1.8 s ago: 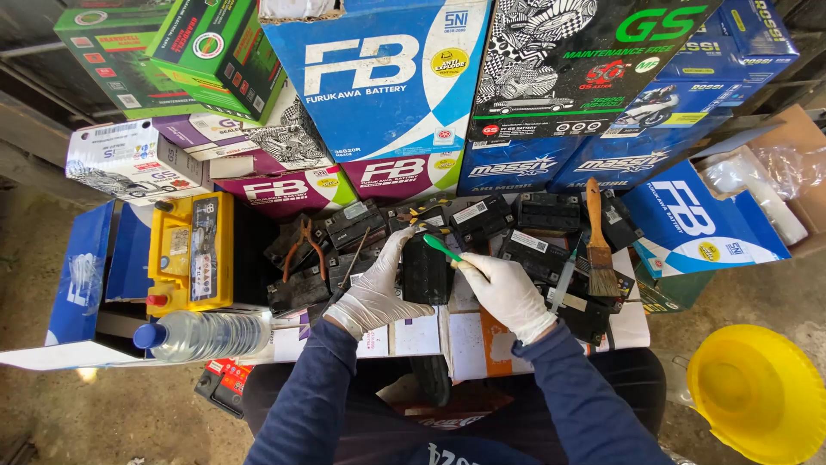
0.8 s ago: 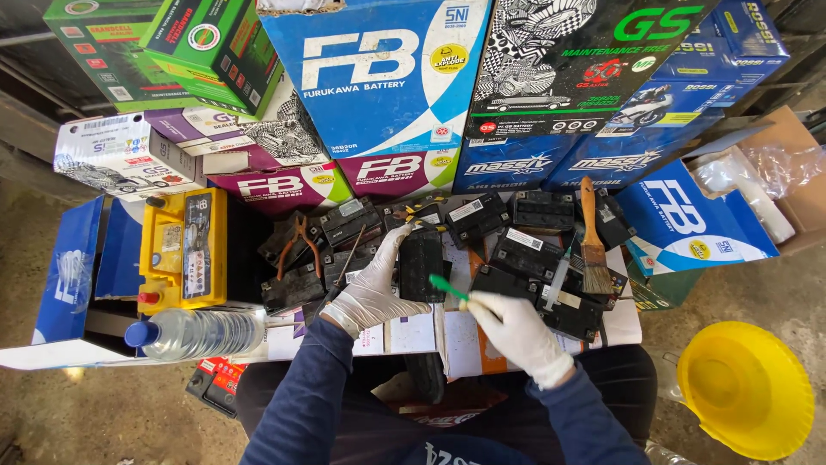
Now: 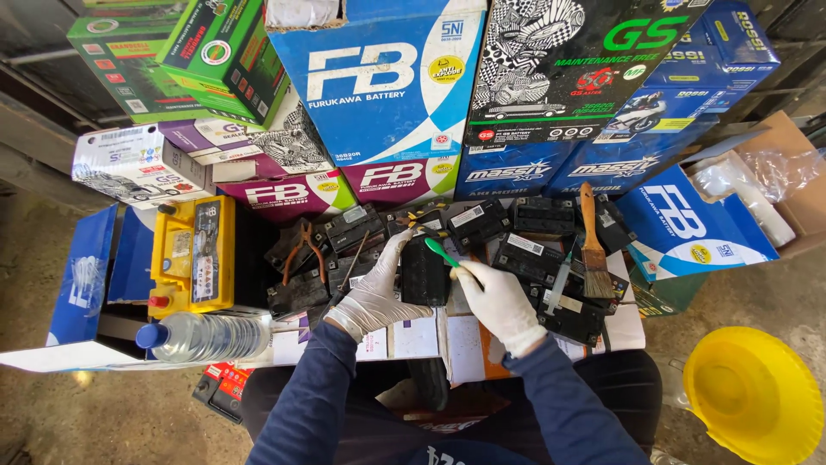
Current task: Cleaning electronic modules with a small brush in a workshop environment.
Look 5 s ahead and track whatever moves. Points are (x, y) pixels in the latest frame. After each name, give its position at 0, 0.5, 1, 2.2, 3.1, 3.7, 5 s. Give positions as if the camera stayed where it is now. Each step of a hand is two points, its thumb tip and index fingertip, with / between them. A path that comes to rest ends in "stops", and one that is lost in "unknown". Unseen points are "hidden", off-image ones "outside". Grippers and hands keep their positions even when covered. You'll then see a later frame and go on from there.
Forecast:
green toothbrush: (449, 260) (453, 311) (442, 311) (442, 296) (461, 300) (459, 303) (435, 286)
left hand: (429, 318)/(416, 232) (434, 312)/(413, 230) (429, 317)/(413, 228) (432, 313)/(406, 231) (455, 306)/(395, 259) (446, 302)/(399, 253) (440, 306)/(403, 257)
right hand: (457, 270)/(455, 263) (465, 324)/(457, 320) (454, 326)/(443, 321) (451, 308)/(449, 319) (471, 316)/(467, 315) (470, 319)/(464, 315) (442, 294)/(435, 294)

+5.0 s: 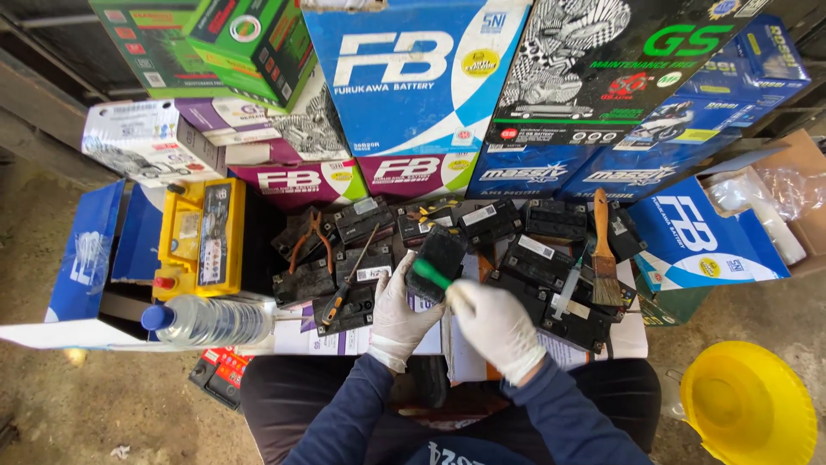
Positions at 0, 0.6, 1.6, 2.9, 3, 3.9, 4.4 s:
green toothbrush: (444, 283) (437, 290) (442, 284) (466, 266) (463, 284) (468, 276) (475, 267)
right hand: (452, 292)/(443, 291) (446, 301)/(441, 298) (452, 294)/(451, 297) (477, 279)/(479, 285) (474, 297)/(474, 297) (474, 290)/(470, 291) (485, 288)/(481, 288)

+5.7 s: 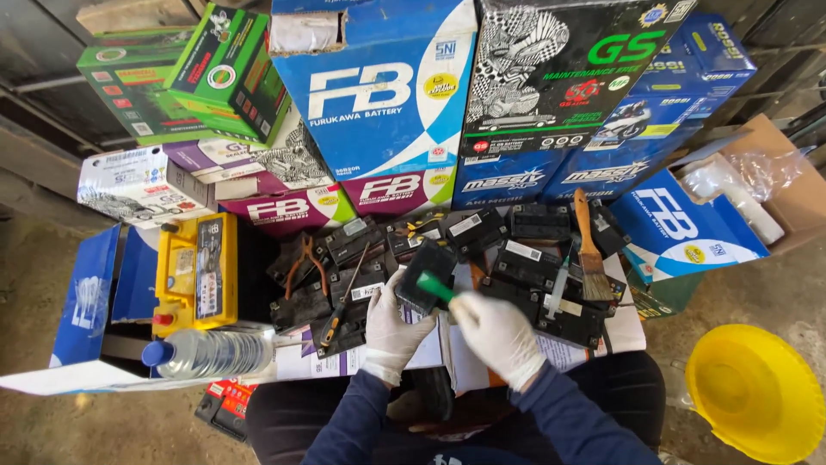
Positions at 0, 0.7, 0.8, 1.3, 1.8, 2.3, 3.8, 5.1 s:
green toothbrush: (448, 296) (491, 273) (488, 273) (448, 276) (444, 282) (430, 300) (419, 301) (423, 282)
left hand: (440, 313)/(405, 269) (441, 315)/(404, 268) (440, 313)/(404, 269) (388, 312)/(372, 271) (269, 314)/(328, 277) (292, 314)/(334, 283) (405, 325)/(381, 297) (434, 307)/(403, 271)
right hand: (455, 310)/(451, 308) (500, 290)/(492, 288) (496, 290)/(487, 285) (463, 298)/(449, 269) (461, 303)/(449, 275) (448, 320)/(430, 296) (441, 318)/(418, 295) (440, 302)/(422, 277)

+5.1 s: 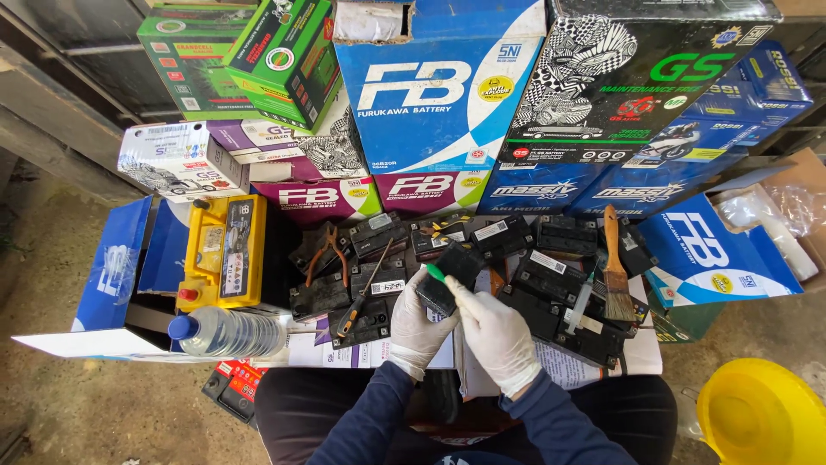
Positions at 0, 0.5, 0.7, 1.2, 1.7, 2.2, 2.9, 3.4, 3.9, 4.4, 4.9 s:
green toothbrush: (448, 283) (467, 285) (446, 293) (475, 276) (472, 291) (471, 265) (480, 269) (468, 304) (449, 308) (458, 287) (484, 279)
right hand: (463, 305)/(447, 277) (482, 307)/(470, 279) (459, 315)/(446, 287) (488, 303)/(477, 282) (488, 312)/(477, 284) (483, 285)/(473, 259) (491, 292)/(482, 265) (483, 327)/(471, 299) (461, 330)/(450, 304) (470, 310)/(459, 282) (495, 302)/(487, 274)

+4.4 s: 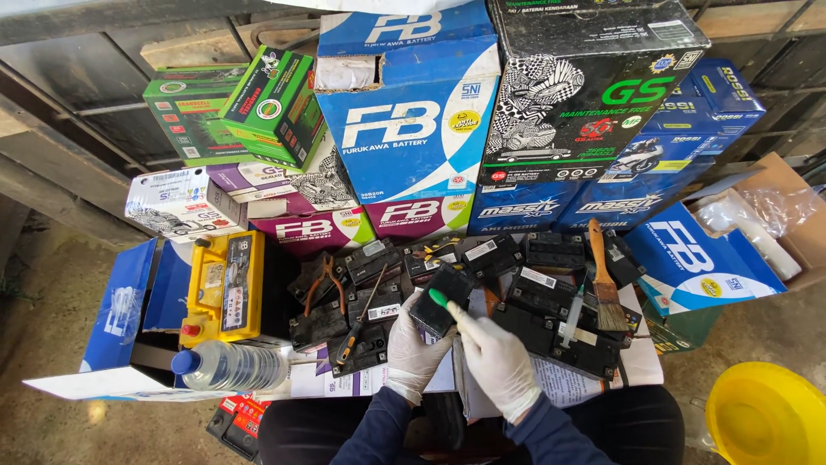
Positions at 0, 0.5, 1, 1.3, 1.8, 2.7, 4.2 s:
green toothbrush: (450, 307) (475, 298) (466, 318) (456, 301) (475, 310) (467, 298) (457, 310)
right hand: (463, 329)/(451, 302) (488, 319)/(478, 293) (481, 340)/(470, 313) (468, 324)/(460, 296) (488, 335)/(479, 305) (479, 320)/(468, 293) (470, 334)/(461, 306)

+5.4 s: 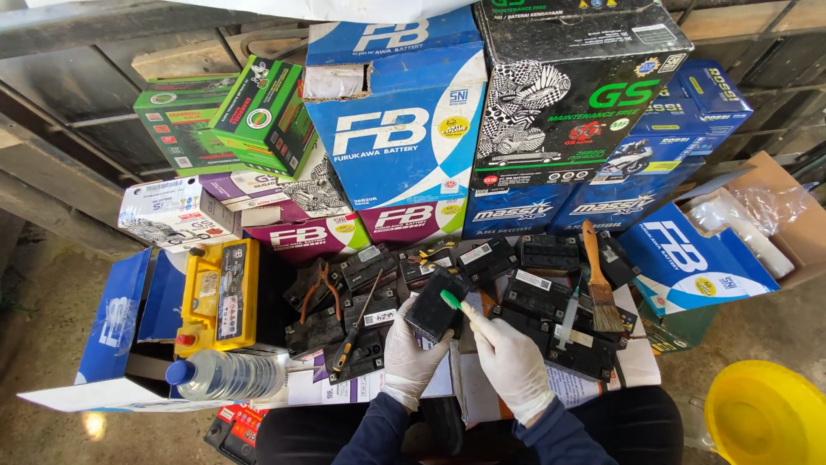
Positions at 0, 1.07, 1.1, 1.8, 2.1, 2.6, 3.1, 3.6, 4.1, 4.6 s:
green toothbrush: (463, 309) (439, 340) (442, 341) (441, 340) (470, 299) (447, 340) (453, 318) (459, 310) (456, 313) (469, 302)
right hand: (476, 330)/(466, 304) (453, 358)/(441, 331) (457, 362)/(443, 335) (456, 361)/(442, 335) (482, 320)/(473, 293) (461, 360)/(451, 337) (467, 341)/(456, 313) (473, 334)/(461, 306) (469, 336)/(458, 309) (482, 325)/(472, 299)

